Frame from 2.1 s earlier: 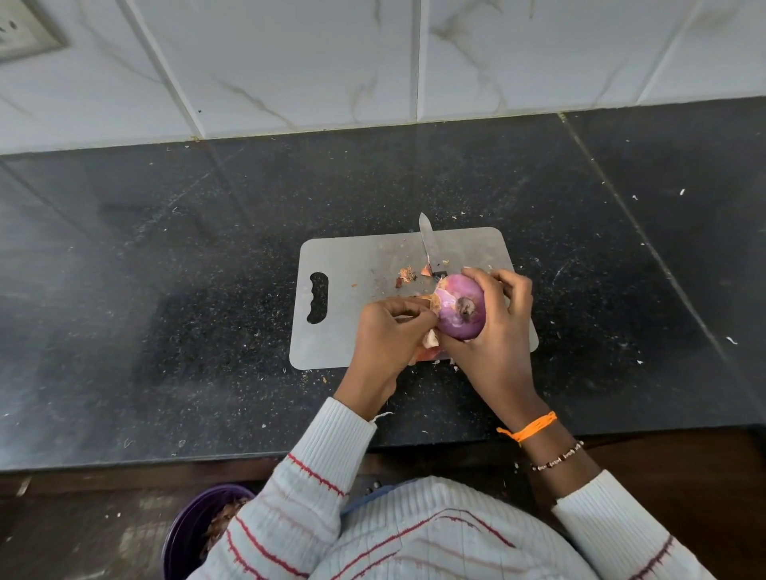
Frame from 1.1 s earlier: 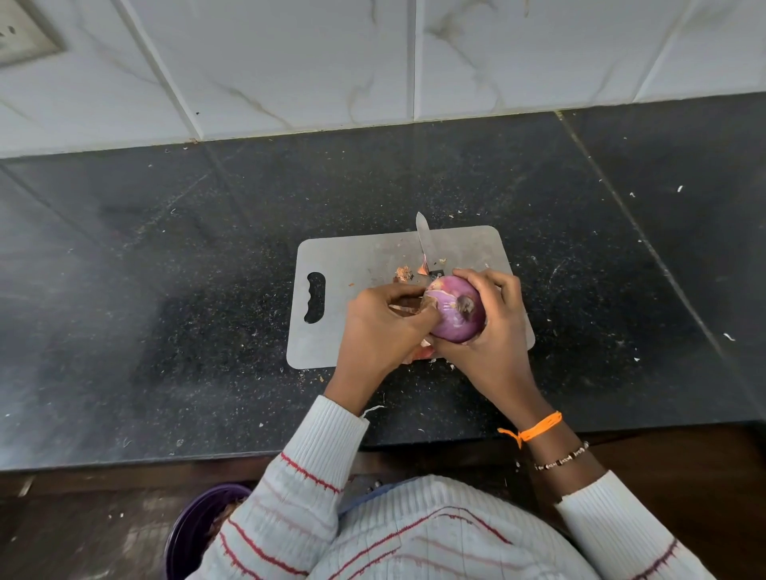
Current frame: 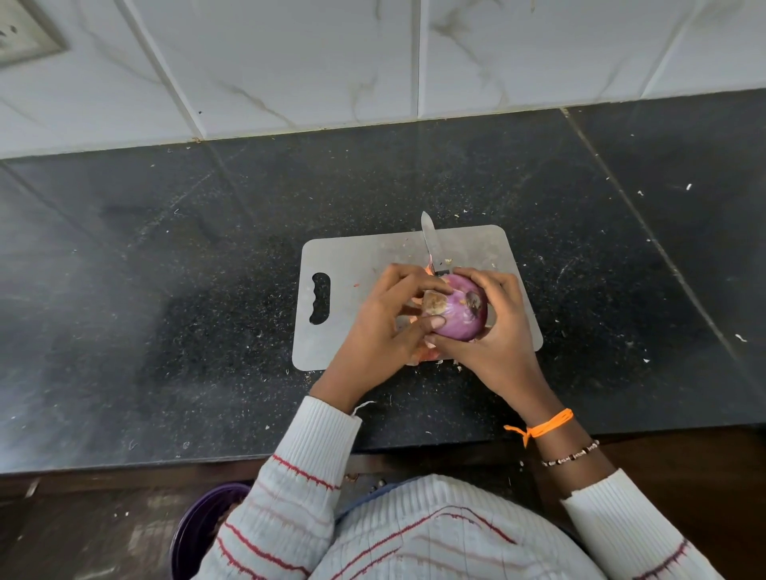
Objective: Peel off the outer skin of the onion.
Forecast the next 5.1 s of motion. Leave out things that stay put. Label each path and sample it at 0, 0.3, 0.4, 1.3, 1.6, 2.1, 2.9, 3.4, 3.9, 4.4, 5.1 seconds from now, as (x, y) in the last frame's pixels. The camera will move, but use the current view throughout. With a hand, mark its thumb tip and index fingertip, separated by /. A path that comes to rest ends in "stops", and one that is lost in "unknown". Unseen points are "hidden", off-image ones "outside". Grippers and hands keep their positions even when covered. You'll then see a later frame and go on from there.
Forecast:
red onion: (456, 307) (455, 310) (454, 311) (450, 310) (463, 302) (456, 305) (457, 304) (462, 307) (469, 309) (462, 314) (448, 331)
left hand: (439, 318)/(450, 292) (439, 320)/(446, 300) (438, 323)/(439, 310) (408, 293)/(406, 297) (385, 309)/(406, 289) (429, 307)/(431, 306) (427, 302)/(423, 301) (426, 304)/(428, 317) (433, 301)/(432, 312) (444, 312)/(442, 284) (436, 330)/(435, 308)
right hand: (424, 335)/(454, 270) (423, 341)/(450, 273) (421, 343)/(447, 274) (423, 342)/(447, 277) (424, 330)/(465, 272) (423, 333)/(461, 273) (421, 333)/(458, 273) (428, 334)/(464, 276) (434, 340)/(465, 278) (443, 344)/(449, 275) (450, 361)/(429, 295)

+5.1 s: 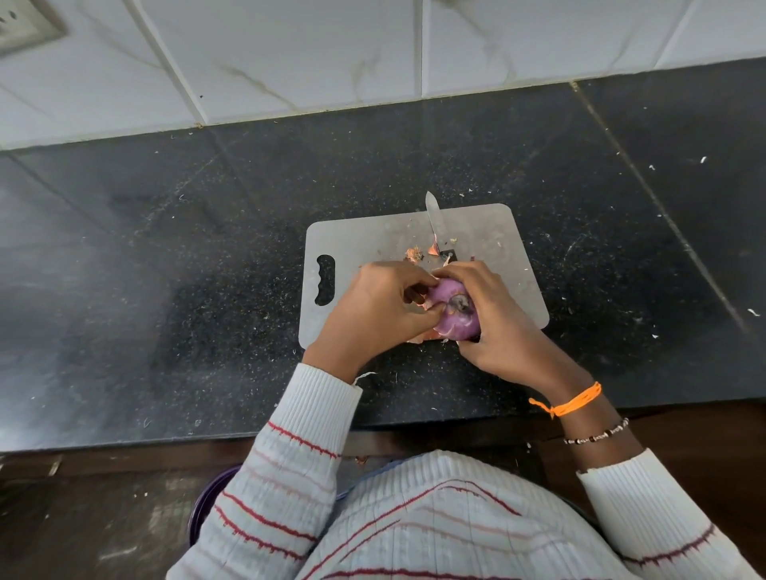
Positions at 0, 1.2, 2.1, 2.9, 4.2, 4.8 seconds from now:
red onion: (454, 309) (444, 299) (440, 296) (450, 286) (458, 283) (463, 287)
left hand: (441, 306)/(440, 285) (426, 280)/(428, 278) (416, 258)/(417, 266) (428, 260)/(438, 249) (428, 260)/(433, 237) (437, 285)/(437, 264)
right hand: (456, 339)/(434, 273) (434, 330)/(434, 262) (421, 325)/(432, 258) (422, 322)/(449, 253) (433, 323)/(444, 245) (437, 325)/(450, 255)

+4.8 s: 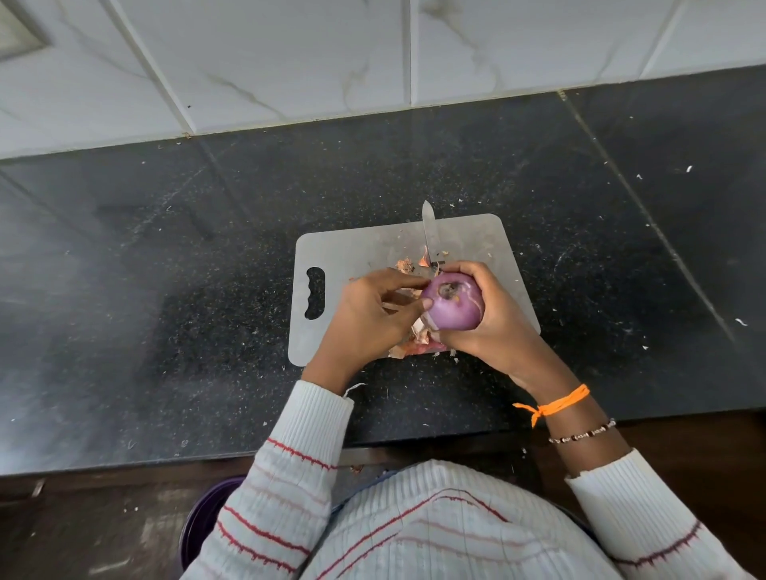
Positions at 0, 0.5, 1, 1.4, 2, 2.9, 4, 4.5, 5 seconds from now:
red onion: (452, 301) (443, 312) (440, 308) (447, 296) (442, 297) (451, 289) (442, 297) (449, 282) (446, 281)
left hand: (427, 300)/(426, 279) (417, 321)/(426, 296) (406, 297)/(417, 286) (427, 285)/(423, 276) (401, 281)/(410, 286) (431, 298)/(425, 267) (404, 285)/(417, 281) (393, 285)/(392, 261) (419, 289)/(426, 283)
right hand: (427, 340)/(439, 269) (418, 352)/(431, 282) (412, 344)/(433, 275) (417, 330)/(441, 263) (415, 330)/(436, 264) (421, 318)/(449, 257) (416, 319)/(441, 266) (432, 296)/(449, 252) (428, 301)/(449, 250)

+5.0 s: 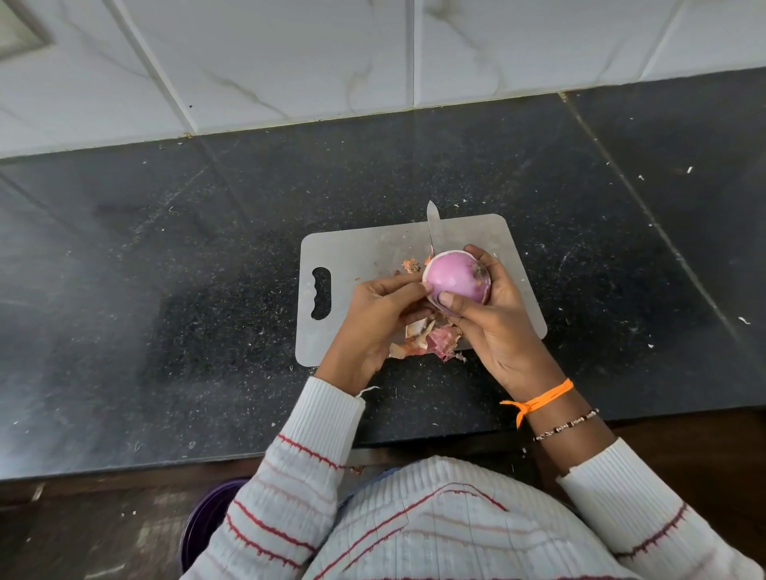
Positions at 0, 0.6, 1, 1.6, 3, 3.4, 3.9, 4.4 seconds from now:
red onion: (456, 280) (461, 289) (460, 291) (448, 295) (457, 294) (472, 285) (455, 307) (453, 318)
left hand: (428, 288)/(436, 282) (419, 288)/(433, 275) (428, 284)/(434, 280) (432, 279)/(434, 274) (418, 301)/(434, 266) (394, 295)/(411, 270) (421, 282)/(437, 275) (425, 316)/(433, 298)
right hand: (439, 300)/(459, 249) (456, 282)/(444, 263) (435, 308)/(458, 261) (429, 322)/(438, 266) (424, 311)/(449, 261) (444, 305)/(462, 254) (432, 333)/(436, 275) (428, 350)/(428, 290)

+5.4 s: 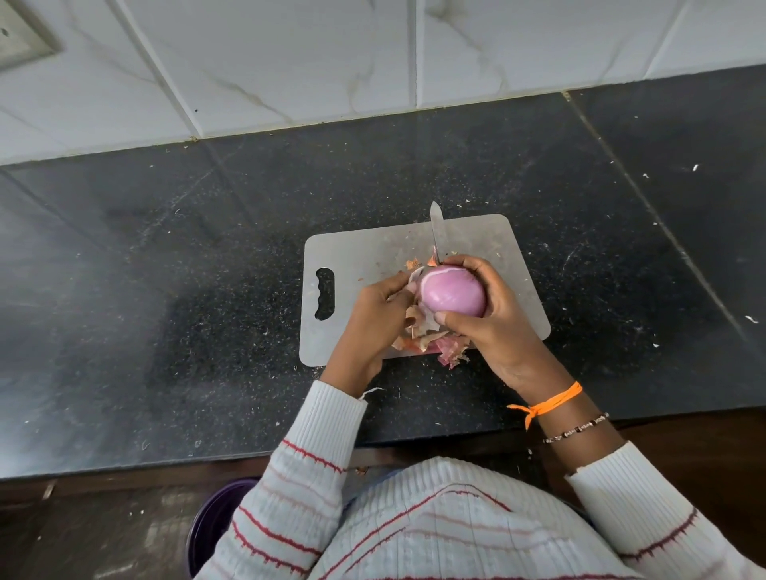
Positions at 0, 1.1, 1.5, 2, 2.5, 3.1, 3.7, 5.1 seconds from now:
left hand: (412, 286)/(431, 276) (433, 303)/(442, 272) (388, 302)/(420, 280) (424, 278)/(426, 282) (389, 276)/(406, 280) (434, 291)/(441, 298) (424, 299)/(437, 305) (456, 287)/(449, 270)
right hand: (431, 320)/(442, 263) (429, 334)/(436, 275) (422, 329)/(430, 266) (425, 323)/(438, 274) (431, 324)/(444, 260) (434, 323)/(450, 260) (421, 321)/(444, 261) (438, 338)/(447, 272)

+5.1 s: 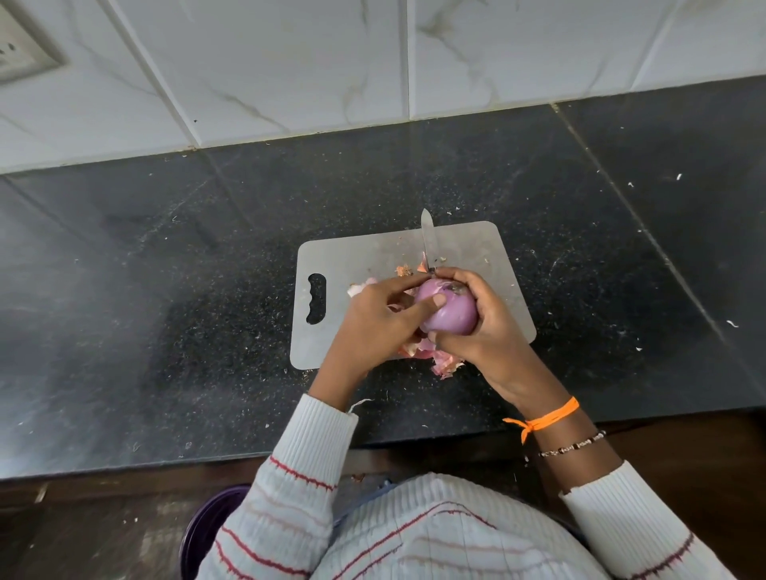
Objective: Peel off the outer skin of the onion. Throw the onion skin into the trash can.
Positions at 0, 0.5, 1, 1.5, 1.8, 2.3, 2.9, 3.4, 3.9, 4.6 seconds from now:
red onion: (446, 307) (440, 315) (432, 313) (446, 299) (459, 288) (464, 281) (451, 279) (462, 277) (449, 278) (464, 270)
large pale piece of onion skin: hidden hidden hidden (394, 297) (398, 289) (404, 287) (411, 291) (407, 297) (417, 330) (417, 330)
left hand: (440, 292)/(434, 275) (429, 311)/(430, 288) (415, 303)/(428, 283) (385, 291)/(404, 280) (390, 285)/(405, 273) (406, 281)/(410, 272) (420, 291)/(426, 272) (419, 300)/(431, 277) (427, 278)/(428, 271) (410, 282)/(423, 285)
right hand: (423, 341)/(431, 277) (417, 351)/(423, 281) (400, 346)/(416, 277) (434, 322)/(443, 269) (475, 273)/(453, 268) (485, 269)/(455, 264) (449, 277)/(448, 252) (465, 273)/(459, 255) (455, 270)/(443, 256) (488, 261)/(453, 257)

